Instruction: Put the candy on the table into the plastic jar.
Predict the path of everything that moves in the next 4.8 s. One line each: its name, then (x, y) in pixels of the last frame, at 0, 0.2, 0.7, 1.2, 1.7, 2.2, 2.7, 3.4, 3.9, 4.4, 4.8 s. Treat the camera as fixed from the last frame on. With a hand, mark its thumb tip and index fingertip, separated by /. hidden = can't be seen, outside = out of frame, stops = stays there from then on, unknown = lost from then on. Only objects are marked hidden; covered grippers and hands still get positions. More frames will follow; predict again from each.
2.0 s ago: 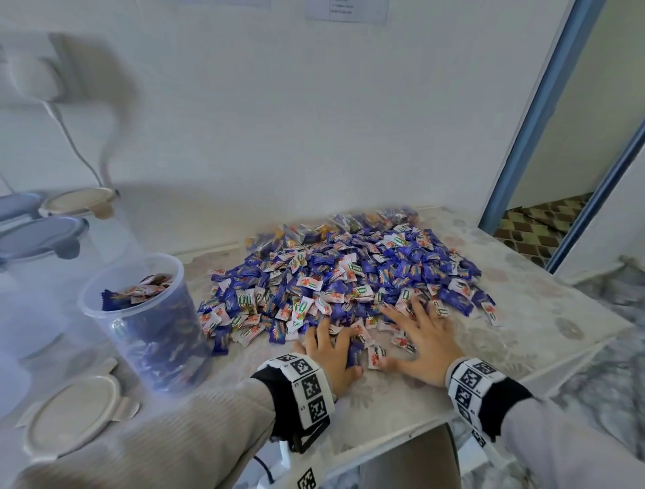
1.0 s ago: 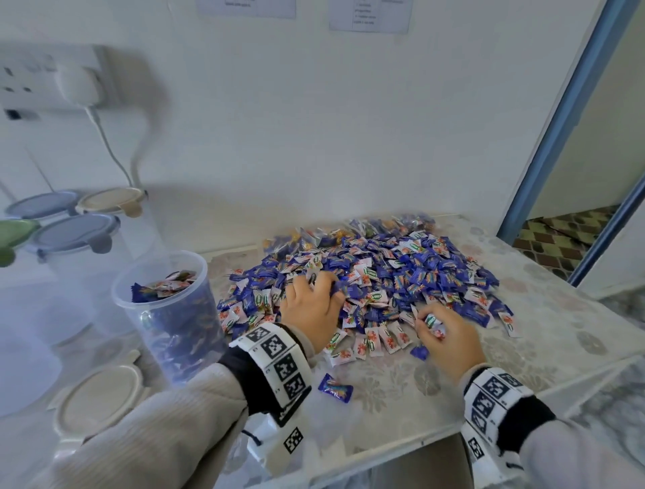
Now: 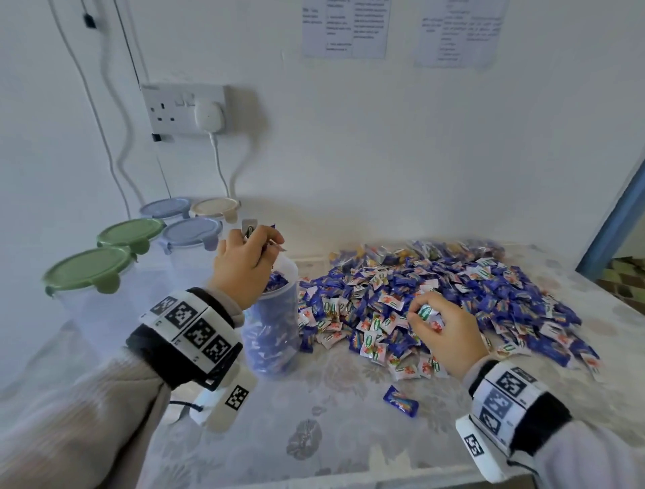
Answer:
clear plastic jar full of candy: (271, 321) (271, 321) (267, 320) (265, 323) (264, 322) (262, 322) (260, 320) (256, 317) (255, 320) (250, 321) (256, 320)
beige clip lid: (200, 377) (200, 377) (200, 377) (200, 377) (200, 377) (200, 377) (200, 377) (200, 377) (195, 379) (175, 422) (175, 422)
handful of mostly blue candies: (260, 234) (271, 251) (255, 277) hidden hidden hidden hidden hidden hidden hidden hidden
handful of white and blue candies: (430, 317) (417, 310) (301, 214) (260, 255) (262, 270) (262, 270) (262, 270) hidden hidden hidden hidden
left hand: (276, 241)/(278, 240) (276, 253)/(274, 237) (279, 285)/(238, 251) (269, 289)/(238, 257) (269, 292)/(238, 257) (269, 294)/(239, 259) (266, 291)/(246, 249) (231, 292)/(231, 273) (203, 394)/(208, 344) (218, 367)/(223, 333) (248, 289)/(232, 257)
right hand: (412, 317)/(409, 316) (395, 308)/(396, 310) (283, 212)/(285, 213) (248, 221)/(239, 236) (258, 227)/(240, 229) (271, 249)/(261, 247) (282, 267)/(272, 246) (259, 294)/(271, 252) (258, 294)/(272, 256) (260, 292)/(275, 253) (285, 286)/(285, 260)

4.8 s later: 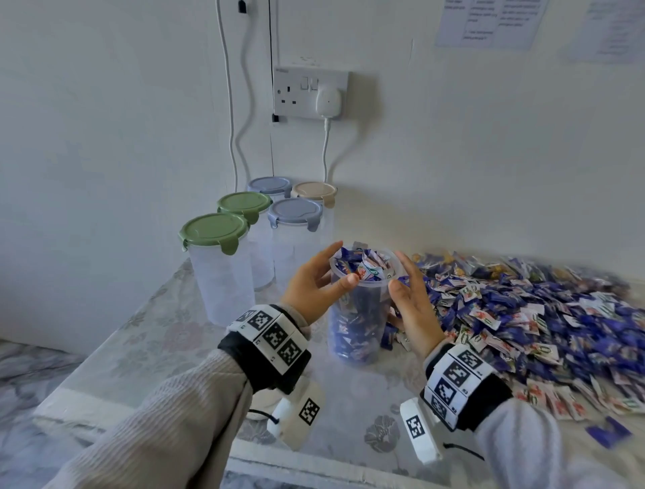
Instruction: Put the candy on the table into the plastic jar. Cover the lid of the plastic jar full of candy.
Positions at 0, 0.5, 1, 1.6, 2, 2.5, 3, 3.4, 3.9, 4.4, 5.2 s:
clear plastic jar full of candy: (359, 308) (304, 292) (286, 288) (282, 283) (283, 282) (284, 285) (281, 276) stops
clear plastic jar: (224, 277) (224, 277) (224, 277) (224, 277) (227, 277) (194, 272) (361, 347) (406, 369) (402, 377) (394, 374) (382, 379)
green clip lid: (214, 229) (214, 229) (214, 229) (214, 229) (216, 228) (184, 212) (369, 264) (417, 303) (417, 315) (408, 313) (398, 315)
left hand: (356, 276)/(340, 242) (291, 260)/(274, 231) (281, 256)/(260, 232) (279, 256)/(256, 230) (230, 243)/(198, 224) (209, 223)/(172, 206) (383, 287)/(356, 256) (434, 341)/(406, 295) (381, 304)/(373, 285) (396, 316)/(395, 277) (372, 290)/(367, 274)
right hand: (389, 280)/(391, 254) (319, 263)/(328, 233) (302, 256)/(308, 229) (293, 251)/(304, 224) (291, 249)/(304, 225) (297, 249)/(308, 227) (424, 249)/(395, 253) (453, 293)/(440, 283) (454, 306)/(442, 293) (438, 291)/(434, 280) (427, 310)/(429, 295)

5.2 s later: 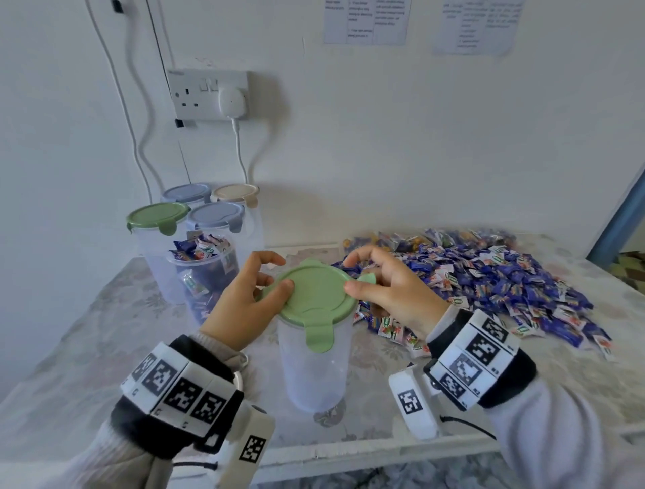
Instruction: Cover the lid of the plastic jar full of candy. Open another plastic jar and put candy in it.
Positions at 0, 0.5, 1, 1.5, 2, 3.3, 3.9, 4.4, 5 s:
clear plastic jar: (316, 357) (320, 349) (322, 341) (329, 335) (317, 309) (305, 275) stops
green clip lid: (316, 293) (299, 271) (200, 365) (260, 337) stops
left hand: (292, 276)/(285, 261) (264, 263)/(283, 242) (173, 374)/(173, 345) (290, 308)/(276, 284) (301, 264)/(290, 253) (404, 278)/(379, 251) (407, 279)/(393, 261) (386, 254)/(379, 258) (354, 181)/(344, 194)
right hand: (344, 284)/(344, 270) (370, 248)/(342, 248) (359, 287)/(325, 276) (375, 296)/(337, 265) (331, 267)/(324, 244) (452, 264)/(451, 248) (421, 277)/(421, 262) (425, 255)/(425, 248) (387, 220)/(380, 225)

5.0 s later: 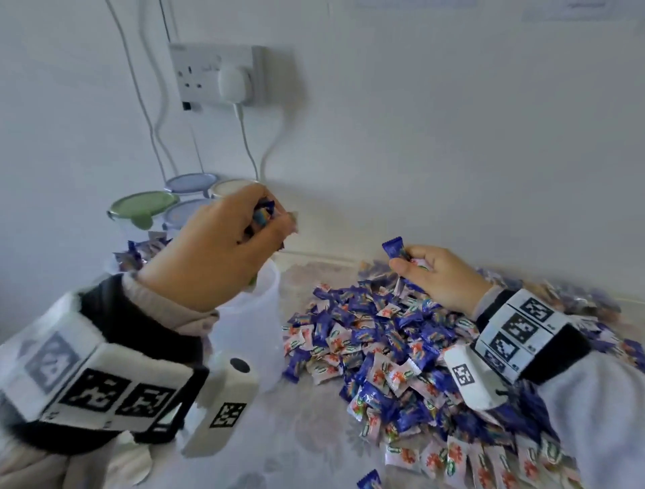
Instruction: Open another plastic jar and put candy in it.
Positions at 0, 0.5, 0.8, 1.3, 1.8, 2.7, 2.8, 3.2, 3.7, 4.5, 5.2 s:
clear plastic jar: (250, 325) (250, 325) (250, 325) (236, 330) (235, 332) (239, 328) (240, 326) stops
handful of wrapped candies: (264, 216) (250, 264) (235, 368) (235, 368) hidden hidden hidden hidden hidden hidden hidden
handful of mostly blue candies: (399, 252) (341, 254) (309, 225) (225, 254) (228, 257) hidden hidden hidden hidden hidden hidden
handful of blue and white candies: hidden hidden hidden hidden hidden hidden hidden hidden hidden (399, 250) (248, 235)
left hand: (296, 212)/(284, 228) (269, 262)/(257, 262) (252, 284)/(224, 232) (241, 304)/(208, 251) (237, 313)/(208, 252) (236, 312)/(210, 253) (246, 306)/(209, 251) (366, 332)/(368, 312) (391, 368)/(375, 328) (268, 217)/(266, 230) (252, 313)/(207, 246)
right hand: (388, 260)/(379, 264) (331, 262)/(329, 270) (294, 226)/(300, 239) (193, 254)/(225, 269) (216, 209)/(202, 235) (240, 196)/(192, 210) (252, 182)/(226, 211) (387, 332)/(385, 311) (413, 351)/(410, 313) (383, 254)/(385, 257) (225, 237)/(223, 228)

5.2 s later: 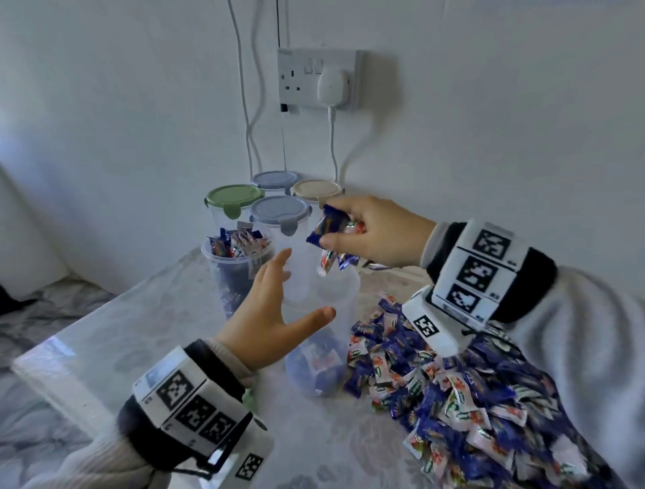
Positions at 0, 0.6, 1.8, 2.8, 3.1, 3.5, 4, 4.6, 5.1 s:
handful of blue and white candies: (338, 237) (325, 212) hidden hidden hidden hidden hidden hidden hidden
handful of blue candies: hidden hidden hidden (421, 192) (325, 210) (324, 265) (300, 272) hidden hidden
handful of blue candies: hidden hidden hidden (495, 297) (461, 294) (436, 269) (333, 247) (323, 209) hidden
left hand: (336, 317)/(294, 243) (332, 310)/(290, 247) (482, 424)/(467, 368) (417, 180)/(419, 202) (325, 207)/(327, 225) (320, 272)/(316, 276) (322, 316)/(289, 249) stops
right hand: (316, 237)/(314, 228) (298, 209)/(306, 224) (505, 437)/(495, 373) (483, 301)/(488, 276) (448, 299)/(449, 276) (422, 274)/(417, 267) (308, 269)/(320, 253) (306, 181)/(313, 214) (324, 235)/(307, 267)

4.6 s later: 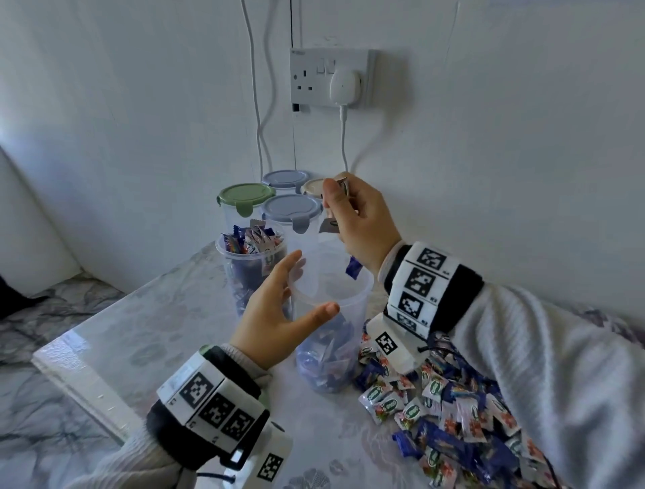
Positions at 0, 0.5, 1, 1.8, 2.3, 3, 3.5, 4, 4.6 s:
handful of white and green candies: hidden hidden hidden hidden (524, 319) (366, 229) (347, 250) hidden hidden
left hand: (338, 310)/(301, 246) (340, 310)/(301, 247) (474, 401)/(481, 370) (487, 393)/(472, 387) (426, 235)/(406, 242) (349, 310)/(313, 236) (347, 310)/(306, 243) (348, 305)/(313, 243) (515, 439)/(493, 368)
right hand: (322, 179)/(328, 211) (340, 232)/(322, 263) (502, 410)/(485, 362) (525, 410)/(521, 392) (504, 318)/(509, 284) (340, 229)/(331, 209) (317, 204)/(318, 226) (375, 241)/(359, 258) (530, 432)/(522, 367)

